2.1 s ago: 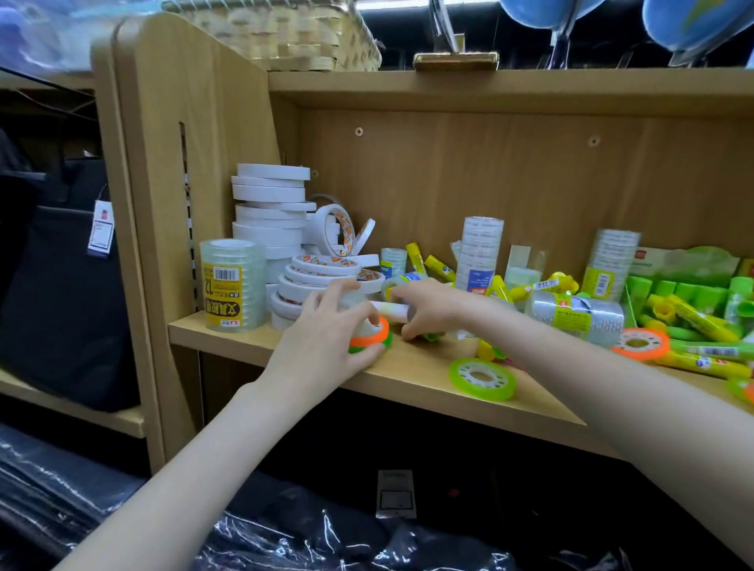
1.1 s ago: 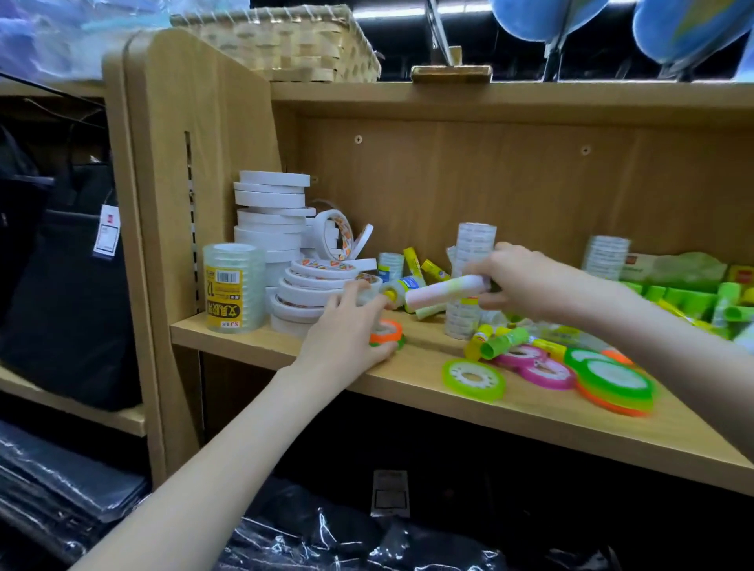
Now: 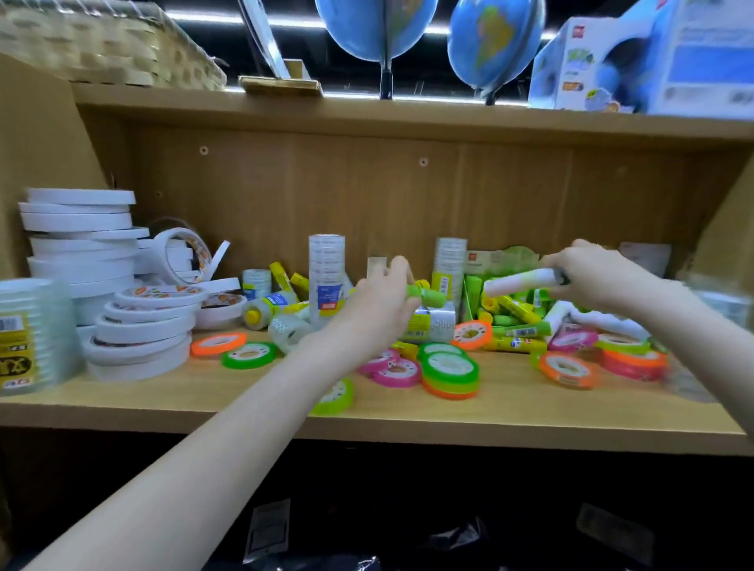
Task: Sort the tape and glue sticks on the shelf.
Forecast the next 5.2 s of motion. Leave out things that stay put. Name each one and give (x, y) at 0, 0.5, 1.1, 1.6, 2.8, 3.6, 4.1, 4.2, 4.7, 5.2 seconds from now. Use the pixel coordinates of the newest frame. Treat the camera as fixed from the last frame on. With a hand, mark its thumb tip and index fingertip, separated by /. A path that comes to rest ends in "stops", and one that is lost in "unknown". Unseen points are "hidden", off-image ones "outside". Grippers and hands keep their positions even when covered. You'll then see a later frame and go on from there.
pale pink glue stick: (522, 281) (533, 330) (522, 278) (561, 324) stops
green glue stick: (426, 295) (489, 334) (480, 308) (507, 307) (618, 245) (658, 244) hidden hidden hidden hidden
white glue stick: (625, 277) (625, 277) (625, 277) (625, 277) (625, 277) (620, 275) (617, 274) (623, 265) (649, 297) hidden
left hand: (417, 295)/(407, 281) (499, 327)/(487, 311) (488, 308)/(475, 304) (513, 298)/(500, 285) (629, 239)/(622, 231) (645, 249)/(644, 240) (583, 293)/(589, 275) (581, 296)/(589, 276) (575, 284)/(579, 272) (420, 295)/(427, 285)
right hand: (549, 288)/(552, 287) (570, 319)/(558, 324) (569, 289)/(563, 283) (550, 287)/(541, 261) (648, 258)/(668, 252) (664, 250)/(651, 238) (624, 286)/(621, 278) (634, 273)/(633, 266) (671, 275)/(662, 274) (474, 278)/(464, 267)

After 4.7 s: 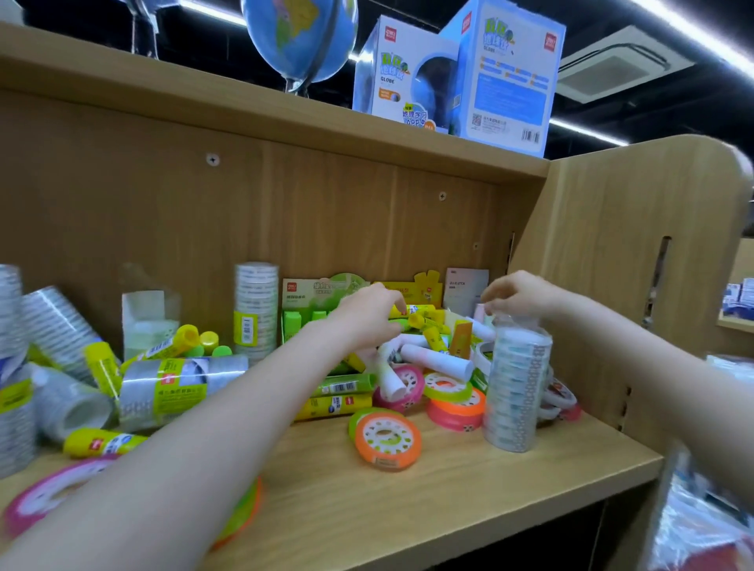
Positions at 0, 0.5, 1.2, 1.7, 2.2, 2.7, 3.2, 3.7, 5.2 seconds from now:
bunch of yellow and green glue sticks: hidden hidden (184, 338) (247, 301) (474, 277) (477, 319) hidden hidden hidden
tall wrapped stack of clear tape: (516, 386) (516, 386) (516, 386) (516, 386) (516, 386) (516, 386) (516, 386) (416, 349) (146, 328)
clear tape pack with lime label: (183, 390) (183, 390) (183, 390) (183, 390) (183, 390) (183, 390) (183, 390) hidden (199, 360)
left hand: (402, 319)/(406, 303) (173, 361)/(195, 341) (138, 423)/(176, 364) (145, 383)/(175, 355) (378, 333)/(386, 307) (422, 343)/(430, 315) (419, 335)/(427, 309) (272, 363)/(290, 330) outside/(7, 420)
right hand: (487, 304)/(480, 302) (268, 325)/(257, 309) (174, 347)/(173, 332) (257, 298)/(250, 277) (478, 275)/(473, 263) (488, 328)/(478, 314) (511, 282)/(494, 284) (401, 315)/(387, 252) (195, 364)/(208, 308)

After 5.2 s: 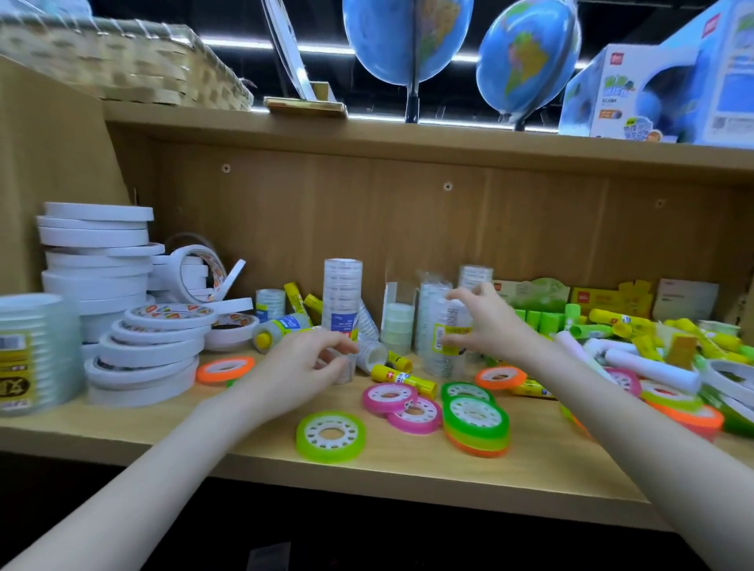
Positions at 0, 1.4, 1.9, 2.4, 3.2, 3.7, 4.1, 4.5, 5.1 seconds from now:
tall tape stack with blue label: (342, 316) (354, 319) (379, 305) stops
bunch of yellow glue sticks: (403, 378) (384, 341) (350, 314) (323, 317) (373, 339) (343, 327) (297, 326) (324, 349) (396, 308)
white glue stick with pale green cap: hidden hidden (290, 358) (290, 358) (290, 358) (303, 360) (283, 372) (293, 363) (359, 316)
green glue stick: hidden hidden hidden hidden hidden hidden hidden (272, 353) (279, 295)
yellow glue stick: hidden hidden hidden hidden hidden hidden hidden (284, 363) (286, 313)
left hand: (344, 354)/(361, 347) (363, 336)/(341, 316) (305, 322)/(308, 314) (288, 326)/(303, 326) (321, 371)/(317, 350) (317, 365)/(301, 364) (304, 381)/(300, 343) (280, 363)/(300, 353) (289, 299)/(277, 294)
right hand: (439, 335)/(444, 297) (388, 346)/(398, 324) (349, 320)/(352, 309) (331, 325)/(316, 304) (377, 363)/(345, 311) (341, 354)/(332, 315) (313, 337)/(308, 322) (331, 371)/(329, 344) (382, 327)/(392, 316)

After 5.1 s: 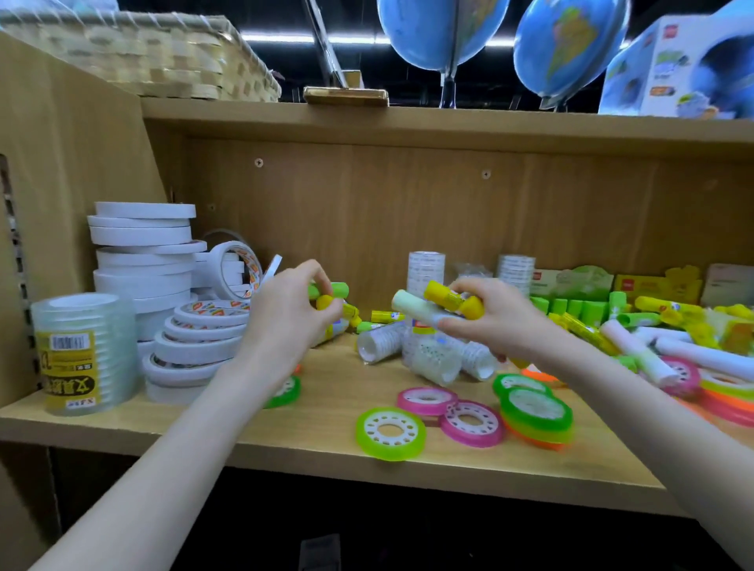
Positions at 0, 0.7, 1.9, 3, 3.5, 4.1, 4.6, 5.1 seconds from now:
bunch of yellow glue sticks: (454, 300) (602, 296) outside hidden hidden hidden hidden hidden
white glue stick with pale green cap: (422, 310) (597, 306) (577, 315) stops
green glue stick: (329, 290) (563, 298) (620, 277) (665, 274) (667, 288) (671, 304) stops
yellow glue stick: (337, 307) (565, 318) (628, 300) (693, 294) (731, 308) hidden hidden hidden
white glue stick: (703, 357) (703, 357) (703, 357) (703, 357) (703, 357) (703, 357) (747, 294) outside
left hand: (339, 294)/(327, 289) (562, 313)/(563, 302) (622, 292)/(624, 284) (673, 291)/(675, 279) (643, 302)/(668, 282) (655, 313)/(662, 302) (646, 353)/(660, 341) (640, 347)/(654, 353)
right hand: (434, 320)/(443, 309) (592, 304)/(606, 293) outside/(753, 272) (709, 306)/(699, 296) (730, 305)/(742, 304) (736, 338)/(740, 331) outside outside

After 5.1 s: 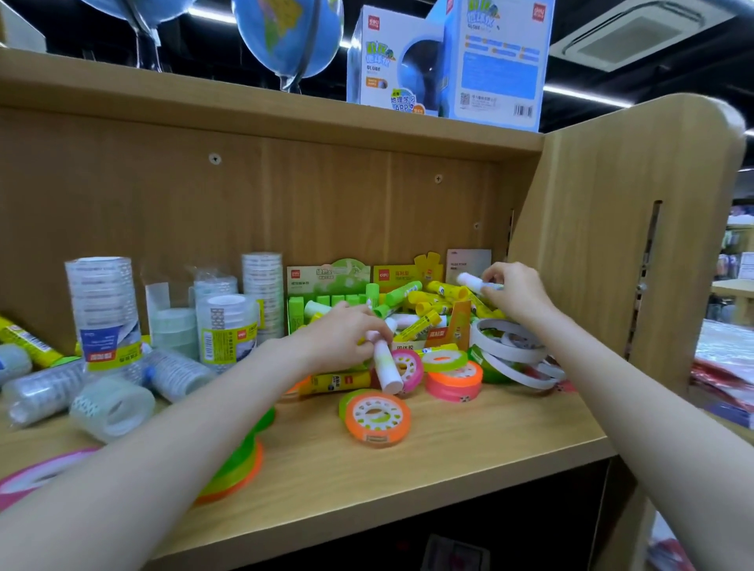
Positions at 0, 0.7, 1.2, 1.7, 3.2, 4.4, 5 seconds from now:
orange tape roll: hidden hidden outside outside outside (28, 434) (28, 434)
bunch of thin white tape rolls: (515, 352) (535, 326) (327, 293) outside outside stops
glue bottle with yellow cap and blue label: outside outside outside outside outside (4, 354) outside
left hand: (376, 338)/(393, 341) (408, 336)/(424, 332) (313, 314)/(297, 274) outside outside outside outside
right hand: (486, 283)/(483, 279) (525, 325)/(536, 324) (339, 268)/(330, 267) outside outside outside outside

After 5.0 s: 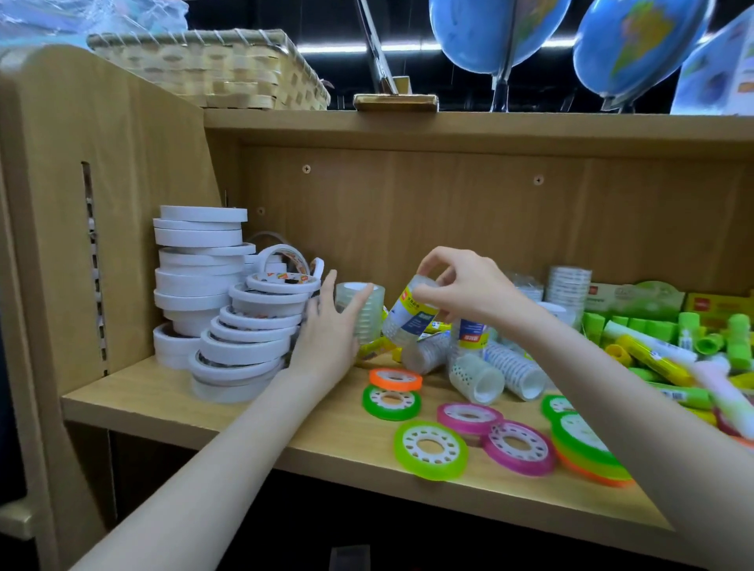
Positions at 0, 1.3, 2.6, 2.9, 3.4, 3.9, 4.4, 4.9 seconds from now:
glue bottle with yellow cap and blue label: (409, 313) (356, 336) hidden hidden hidden hidden hidden hidden
pair of yellow glue sticks: hidden (413, 331) (389, 335) (387, 344) (391, 344) (382, 341) (590, 312) (680, 327)
small yellow glue stick: hidden hidden hidden (339, 369) (335, 368) (332, 367) (423, 319) (599, 325)
left hand: (351, 332)/(368, 281) (358, 372)/(355, 318) (341, 346)/(345, 291) (334, 365)/(330, 308) (345, 375)/(370, 333) (337, 369)/(340, 332) (421, 321)/(443, 303) (591, 319)/(604, 311)
right hand: (413, 289)/(416, 279) (366, 309)/(367, 303) (396, 357)/(402, 357) (421, 370)/(408, 363) (410, 351)/(404, 359) (388, 355)/(391, 345) (595, 314)/(581, 312) (673, 338)/(681, 345)

